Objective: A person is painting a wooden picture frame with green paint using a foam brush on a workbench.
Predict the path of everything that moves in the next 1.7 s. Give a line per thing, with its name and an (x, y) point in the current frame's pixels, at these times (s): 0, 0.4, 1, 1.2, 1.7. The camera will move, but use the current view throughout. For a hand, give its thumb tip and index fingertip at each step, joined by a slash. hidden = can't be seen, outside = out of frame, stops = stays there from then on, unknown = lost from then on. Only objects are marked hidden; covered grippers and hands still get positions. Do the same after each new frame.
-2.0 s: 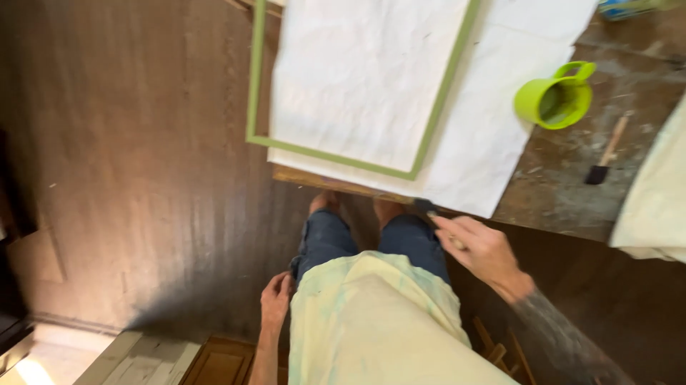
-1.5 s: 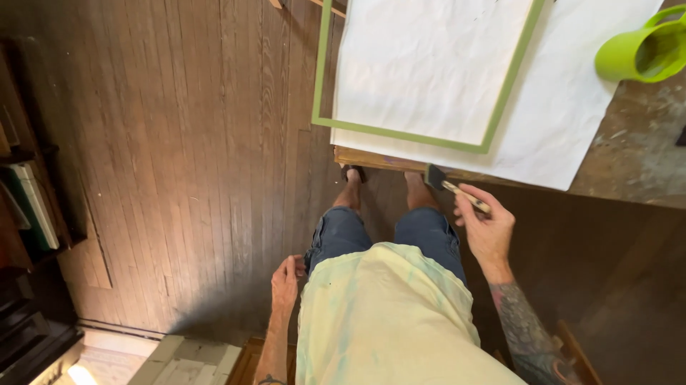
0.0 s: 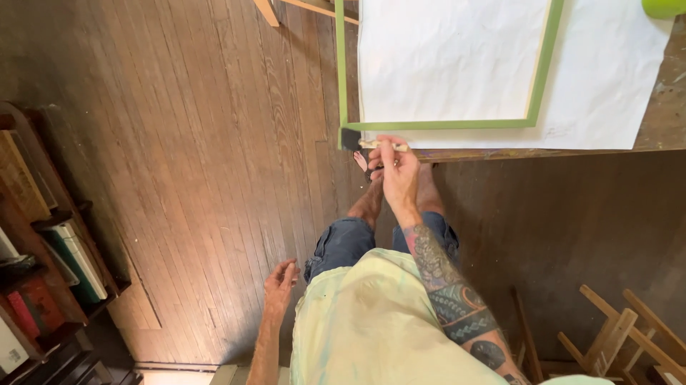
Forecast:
wide black foam brush with wooden handle and green-painted tip: (372, 144) (375, 139) (455, 139) (494, 147) (603, 155)
right hand: (387, 144)/(382, 140) (391, 138)/(386, 134) (470, 142)/(465, 136) (504, 149)/(495, 145) (616, 164)/(609, 157)

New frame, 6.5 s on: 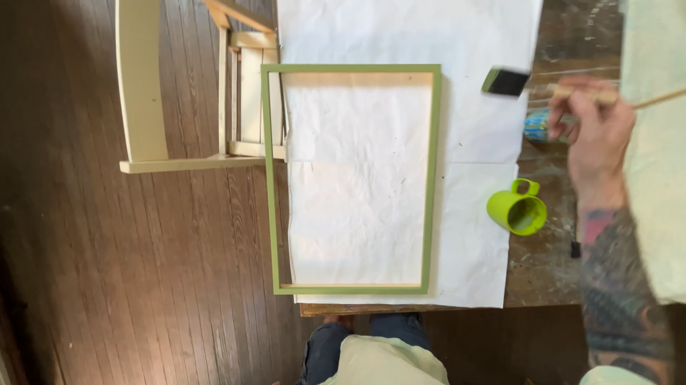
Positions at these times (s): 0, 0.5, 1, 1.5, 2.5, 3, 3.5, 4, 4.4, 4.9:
wide black foam brush with wooden handle and green-painted tip: (550, 89) (602, 330) (593, 366) (606, 325) (285, 300) (273, 317) (263, 313) (253, 308) (238, 285) (250, 239)
right hand: (572, 95)/(562, 87) (617, 352)/(620, 345) outside/(607, 378) (610, 336)/(610, 325) (274, 306)/(282, 294) (261, 323)/(271, 311) (247, 319)/(259, 308) (237, 309)/(251, 303) (220, 281)/(231, 279) (228, 227)/(244, 229)

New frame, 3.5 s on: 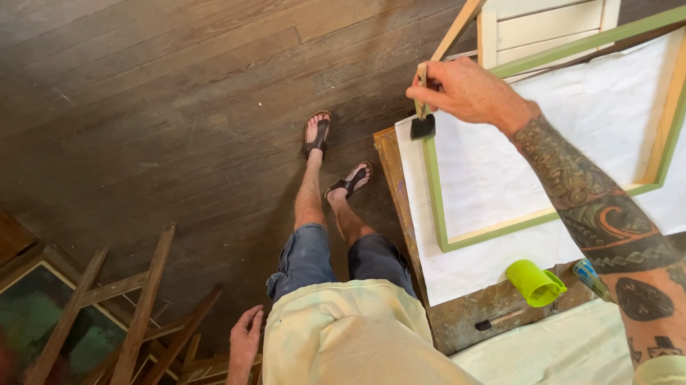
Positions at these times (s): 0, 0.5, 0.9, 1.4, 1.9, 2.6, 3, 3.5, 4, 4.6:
wide black foam brush with wooden handle and green-painted tip: (422, 105) (428, 88) (463, 57) (518, 53) (580, 52) (513, 81) (594, 63) outside outside (571, 371)
left hand: (260, 314)/(263, 309) (258, 312)/(261, 307) (254, 311)/(257, 306) (247, 309)/(249, 304) (241, 306)/(244, 302) (233, 288)/(234, 285) (220, 282)/(222, 279) (210, 267)/(213, 263) (250, 229)/(251, 222) (303, 264)/(293, 252)
right hand: (408, 84)/(421, 94) (420, 64)/(434, 83) (470, 26)/(466, 43) (541, 17)/(529, 41) (594, 31)/(582, 48) (526, 61)/(515, 74) (605, 56)/(584, 73) outside (579, 375)/(578, 371) (544, 357)/(544, 347)

